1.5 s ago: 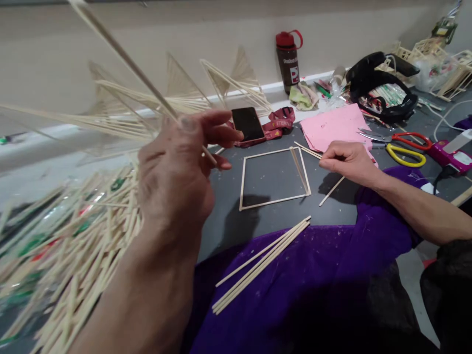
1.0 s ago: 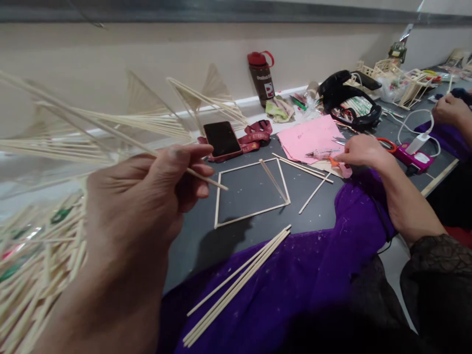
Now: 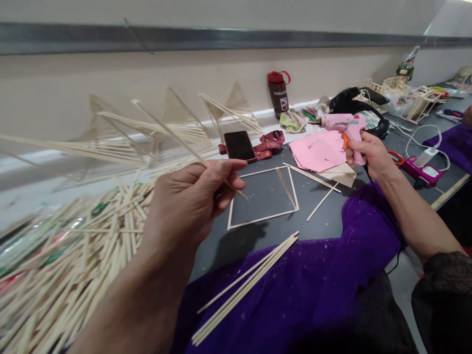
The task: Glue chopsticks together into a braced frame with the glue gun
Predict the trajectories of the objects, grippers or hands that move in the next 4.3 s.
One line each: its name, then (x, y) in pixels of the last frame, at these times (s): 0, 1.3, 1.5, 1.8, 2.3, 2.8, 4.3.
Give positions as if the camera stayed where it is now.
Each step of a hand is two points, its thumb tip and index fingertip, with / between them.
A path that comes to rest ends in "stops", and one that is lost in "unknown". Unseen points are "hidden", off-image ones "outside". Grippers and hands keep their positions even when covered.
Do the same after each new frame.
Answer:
wooden chopstick: (192, 151) (194, 156) (198, 158) (200, 158) (200, 156) (202, 156) (195, 157)
pink glue gun: (347, 125) (317, 172) (317, 174) (318, 174) (319, 175) (321, 177) (340, 139)
left hand: (243, 162)/(243, 166) (227, 160)/(233, 158) (230, 162)/(236, 161) (232, 163)/(237, 163) (231, 162)/(238, 161) (231, 163)/(240, 162) (233, 161)/(226, 163)
right hand: (346, 145)/(349, 143) (312, 196)/(315, 204) (309, 197)/(318, 208) (310, 197)/(324, 211) (312, 197)/(325, 213) (313, 198)/(326, 213) (346, 129)/(331, 142)

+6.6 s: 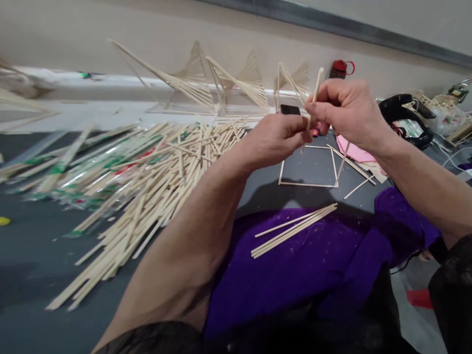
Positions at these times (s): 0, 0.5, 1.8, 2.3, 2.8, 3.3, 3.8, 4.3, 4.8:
wooden chopstick: (312, 108) (320, 75) (293, 124) (291, 125) (291, 123) (289, 122) (288, 120) (284, 120) (282, 121)
left hand: (306, 138)/(312, 144) (277, 142)/(287, 136) (276, 144)/(285, 138) (277, 144)/(286, 139) (278, 145)/(287, 141) stops
right hand: (302, 106)/(316, 118) (317, 70)/(319, 72) (288, 122)/(291, 123) (288, 122)/(290, 123) (285, 123)/(290, 122) (279, 122)/(288, 122) (282, 121)/(284, 122) (289, 133)/(285, 135) (289, 142)/(285, 146)

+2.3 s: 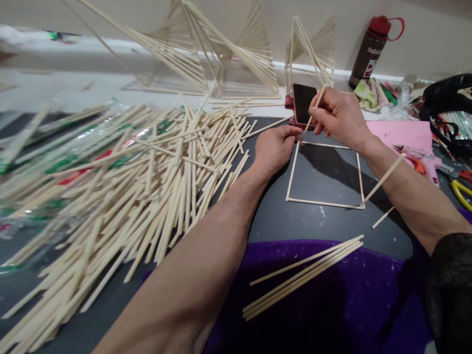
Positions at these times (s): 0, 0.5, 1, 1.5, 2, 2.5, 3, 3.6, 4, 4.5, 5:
wooden chopstick: (312, 116) (312, 114) (310, 112) (307, 109) (301, 107) (298, 107) stops
right hand: (307, 111)/(311, 114) (303, 113)/(311, 112) (295, 112)/(308, 112) (299, 109)/(303, 111) (307, 125)/(301, 127) (306, 137)/(299, 140) (308, 141)/(301, 145) (306, 139)/(298, 144) (308, 135)/(304, 135) (315, 114)/(318, 128) (310, 131)/(314, 136)

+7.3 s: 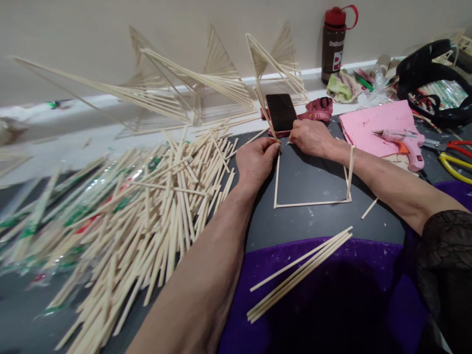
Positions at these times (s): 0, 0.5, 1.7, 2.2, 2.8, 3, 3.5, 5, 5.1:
right hand: (293, 137)/(293, 142) (289, 143)/(285, 147) (282, 144)/(282, 151) (285, 147)/(282, 149) (289, 145)/(286, 149) (286, 144)/(286, 149) (288, 144)/(281, 148) (298, 99)/(294, 101) (310, 88)/(307, 95)

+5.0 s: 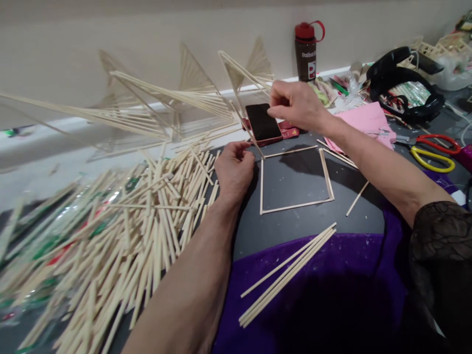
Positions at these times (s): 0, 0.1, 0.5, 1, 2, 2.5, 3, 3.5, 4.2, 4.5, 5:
pink glue gun: (380, 141) (380, 141) (380, 141) (380, 141) (380, 141) (380, 141) (380, 141) (375, 139) (354, 121) (342, 128) (339, 133)
right hand: (273, 110)/(271, 112) (284, 99)/(282, 105) (330, 128)/(331, 141) (327, 158)/(328, 160) (339, 152)/(335, 155) (344, 149)/(341, 154) (387, 125)/(380, 127) (381, 147)/(386, 148) (355, 130)/(355, 134) (341, 136)/(340, 132) (339, 138)/(341, 143)

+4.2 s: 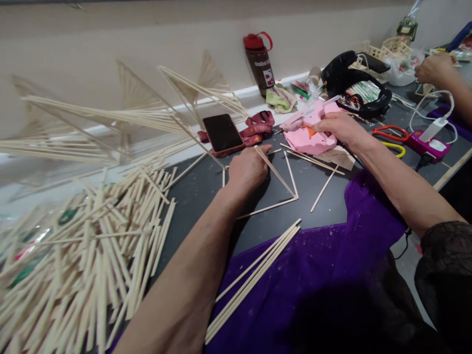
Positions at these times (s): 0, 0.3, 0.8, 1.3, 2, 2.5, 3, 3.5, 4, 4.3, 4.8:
pink glue gun: (306, 121) (297, 128) (296, 133) (296, 135) (296, 134) (297, 134) (296, 135) (297, 135) (316, 119) (319, 118) (308, 133)
right hand: (310, 129)/(312, 133) (300, 136)/(299, 133) (299, 138)/(302, 143) (298, 137)/(305, 141) (299, 137)/(305, 141) (300, 137)/(306, 141) (297, 138)/(303, 143) (302, 138)/(307, 142) (315, 120)/(319, 126) (322, 119)/(326, 124) (314, 139)/(312, 143)

